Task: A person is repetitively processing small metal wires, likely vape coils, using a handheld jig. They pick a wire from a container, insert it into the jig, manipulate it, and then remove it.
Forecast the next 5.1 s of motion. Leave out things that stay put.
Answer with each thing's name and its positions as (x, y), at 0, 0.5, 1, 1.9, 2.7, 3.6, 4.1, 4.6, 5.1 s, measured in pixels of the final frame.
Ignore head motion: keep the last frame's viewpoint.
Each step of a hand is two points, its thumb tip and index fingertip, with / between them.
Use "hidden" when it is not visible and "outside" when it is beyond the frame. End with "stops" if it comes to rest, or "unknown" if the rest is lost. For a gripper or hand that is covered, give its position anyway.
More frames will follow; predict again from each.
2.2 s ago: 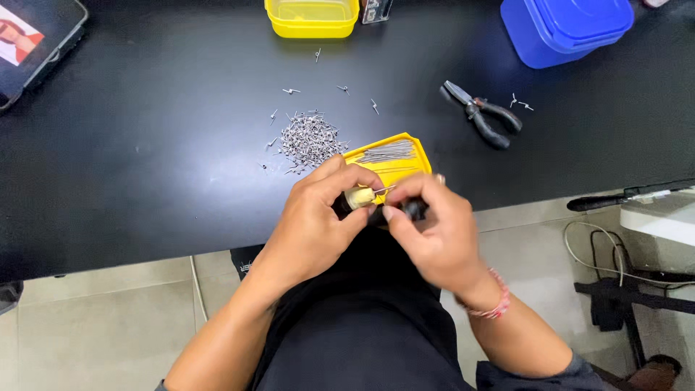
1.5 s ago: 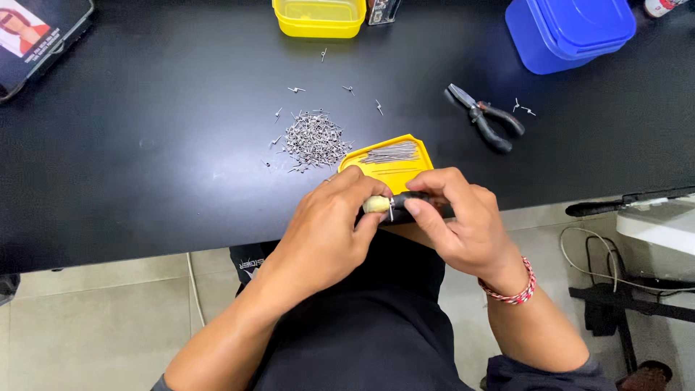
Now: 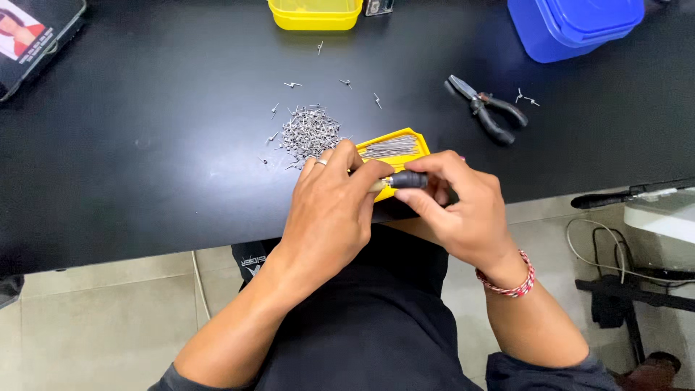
coil jig mandrel with black handle and yellow tape: (372, 187) (345, 157) (305, 145) (365, 201) (354, 194) (371, 197) (373, 193) (374, 192) (310, 146)
black cylindrical coil winding cap: (409, 179) (479, 153) (465, 177) (437, 226) (415, 183) (404, 194) (408, 191) (412, 185) (463, 160)
thin metal wire: hidden hidden (390, 164) (396, 212) (372, 196) (383, 206) (385, 191) (388, 186) hidden
left hand: (368, 186)/(391, 173) (367, 165)/(359, 144) (324, 151)/(307, 141) (369, 212)/(392, 195) (362, 205)/(371, 184) (354, 207)/(386, 188) (366, 194)/(385, 188) (367, 194)/(384, 182) (337, 157)/(313, 136)
right hand: (402, 192)/(411, 170) (461, 158)/(489, 132) (408, 157)/(411, 165) (408, 209)/(410, 218) (412, 196)/(413, 175) (417, 185)/(417, 215) (397, 200)/(407, 179) (403, 191)/(406, 168) (456, 174)/(460, 148)

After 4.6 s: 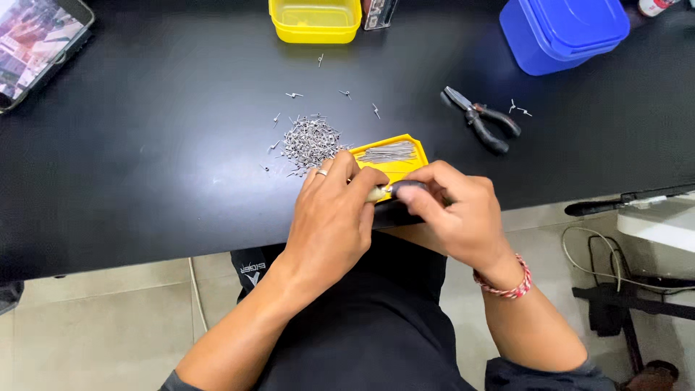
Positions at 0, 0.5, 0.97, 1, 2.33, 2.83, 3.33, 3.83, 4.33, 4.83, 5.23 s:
coil jig mandrel with black handle and yellow tape: (372, 195) (311, 151) (283, 147) (285, 149) (486, 171) (496, 153) (492, 156) (499, 150) (480, 156) (343, 166) (326, 156)
black cylindrical coil winding cap: (409, 189) (458, 165) (451, 168) (449, 168) hidden hidden hidden hidden (488, 175) (442, 162) (418, 157)
left hand: (366, 197)/(383, 186) (337, 162)/(314, 142) (289, 159)/(284, 143) (288, 159)/(283, 143) unknown
right hand: (401, 195)/(404, 173) (452, 178)/(456, 153) (450, 181)/(468, 168) (448, 180)/(466, 168) (451, 182)/(448, 179) (472, 158)/(467, 161) (467, 162)/(463, 160) (469, 152)/(465, 152) (450, 162)/(458, 161) (401, 164)/(400, 161) (401, 141)/(406, 145)

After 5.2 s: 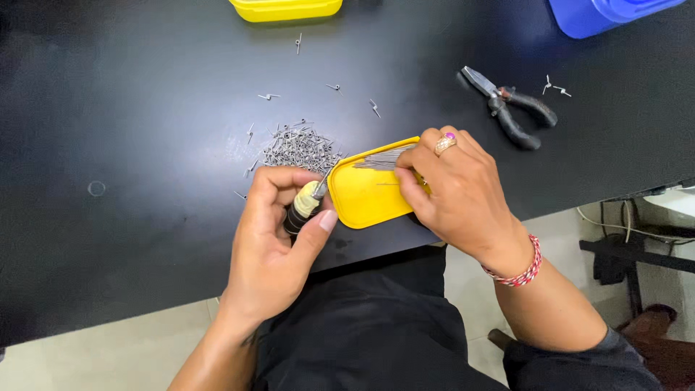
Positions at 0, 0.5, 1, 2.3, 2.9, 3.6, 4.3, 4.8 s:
coil jig mandrel with black handle and yellow tape: (305, 204) (348, 240) (358, 263) (352, 249) (362, 245) (351, 234) (329, 214) (273, 169)
black cylindrical coil winding cap: (424, 182) (452, 250) (444, 293) (398, 243) (399, 238) (408, 233) (502, 190) (468, 189)
thin metal wire: hidden (397, 242) (389, 279) (378, 261) (376, 254) (385, 242) hidden hidden
left hand: (325, 211)/(314, 182) (350, 246)/(372, 223) (362, 275)/(387, 257) (361, 258)/(369, 242) (351, 250)/(378, 228) (356, 243)/(390, 217) (356, 221)/(342, 191) (289, 183)/(248, 185)
right hand: (402, 162)/(408, 168) (417, 229)/(423, 242) (400, 270)/(401, 282) (399, 250)/(404, 237) (400, 255)/(399, 222) (414, 214)/(439, 261) (479, 203)/(502, 178) (414, 177)/(417, 175)

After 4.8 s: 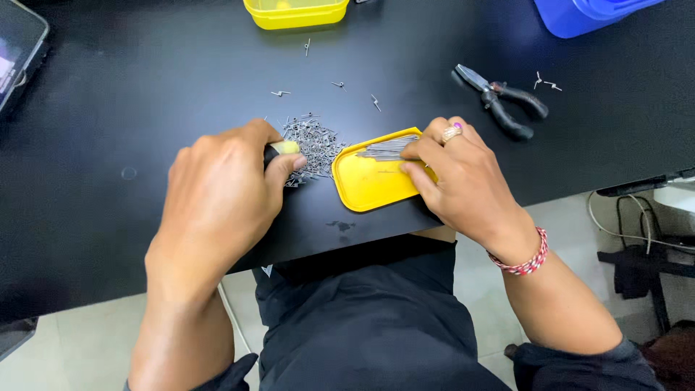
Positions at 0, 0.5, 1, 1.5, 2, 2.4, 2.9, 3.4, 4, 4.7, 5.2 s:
coil jig mandrel with black handle and yellow tape: (280, 150) (284, 161) (320, 189) (349, 214) (347, 210) (337, 203) (348, 204) (358, 213) (361, 201) (365, 191) (344, 184)
black cylindrical coil winding cap: (454, 163) (434, 168) (446, 192) (427, 238) (429, 239) (406, 216) (411, 185) (402, 204) (399, 190) (405, 186) (464, 156)
thin metal wire: hidden (394, 162) (388, 190) (380, 227) (378, 216) (371, 205) (369, 204) (382, 211) (375, 194) (383, 189) hidden
left hand: (294, 162)/(258, 165) (303, 175)/(292, 148) (330, 198)/(330, 173) (353, 224)/(378, 202) (360, 225)/(373, 204) (350, 209)/(363, 192) (356, 213)/(368, 195) (366, 220)/(371, 207) (352, 211)/(371, 189) (362, 200)/(392, 178) (366, 191)/(356, 165)
right hand: (409, 160)/(411, 158) (416, 159)/(415, 163) (419, 184)/(422, 190) (394, 222)/(402, 229) (391, 223)/(377, 224) (389, 210)/(383, 200) (407, 191)/(397, 193) (402, 216)/(405, 190) (402, 198)/(405, 187) (409, 185)/(415, 200) (444, 170)/(456, 147)

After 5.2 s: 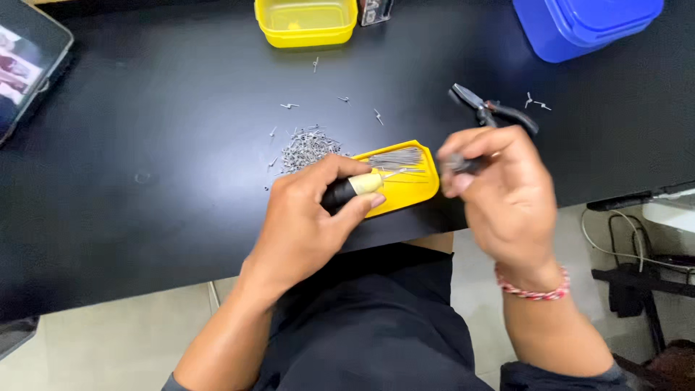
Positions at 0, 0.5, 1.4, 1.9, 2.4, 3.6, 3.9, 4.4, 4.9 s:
coil jig mandrel with black handle and yellow tape: (353, 188) (270, 161) (340, 205) (358, 218) (362, 220) (370, 209) (371, 210) (376, 207) (370, 197)
black cylindrical coil winding cap: (465, 164) (458, 180) (446, 209) (432, 243) hidden (406, 199) (410, 204) (407, 201) (406, 191)
thin metal wire: hidden (393, 171) (391, 204) (389, 231) (392, 231) (391, 208) (391, 208) (387, 202) (385, 192)
left hand: (373, 195)/(365, 171) (285, 175)/(244, 178) (346, 216)/(353, 190) (362, 231)/(387, 211) (365, 231)/(391, 215) (378, 219)/(386, 203) (377, 220)/(383, 206) (364, 212)/(386, 192) (363, 210)/(381, 188)
right hand: (446, 177)/(458, 156) (408, 173)/(412, 167) (422, 196)/(427, 204) (400, 224)/(399, 231) (405, 222)/(398, 230) (407, 209)/(398, 207) (413, 214)/(417, 195) (402, 212)/(412, 191) (411, 200)/(414, 187)

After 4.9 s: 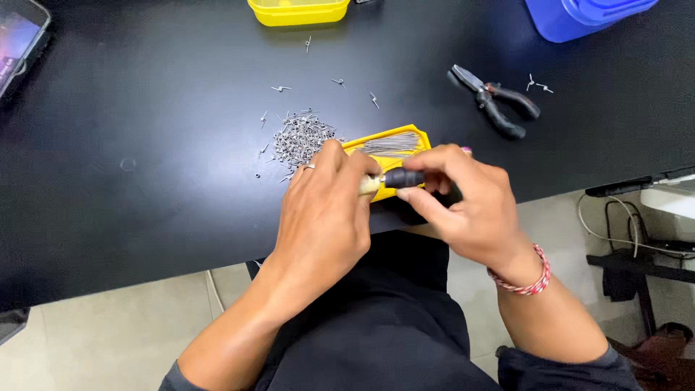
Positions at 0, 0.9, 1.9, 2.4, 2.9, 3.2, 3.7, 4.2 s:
coil jig mandrel with black handle and yellow tape: (367, 185) (328, 152) (334, 177) (340, 175) (371, 199) (368, 197) (352, 194) (367, 195)
black cylindrical coil winding cap: (404, 178) (496, 138) (457, 152) (441, 158) (444, 218) (439, 220) (415, 200) (406, 185)
thin metal wire: hidden hidden (395, 163) (402, 154) (399, 211) (397, 208) (382, 190) (388, 193)
left hand: (360, 198)/(378, 175) (350, 162)/(340, 140) (355, 193)/(345, 157) (358, 190)/(350, 159) (374, 208)/(396, 189) (373, 209)/(394, 188) (366, 200)/(379, 183) (377, 205)/(385, 187)
right hand: (409, 188)/(412, 174) (480, 157)/(501, 133) (412, 152)/(412, 157) (417, 153)/(419, 159) (415, 202)/(423, 212) (407, 205)/(404, 209) (400, 199)/(400, 192) (416, 191)/(407, 197)

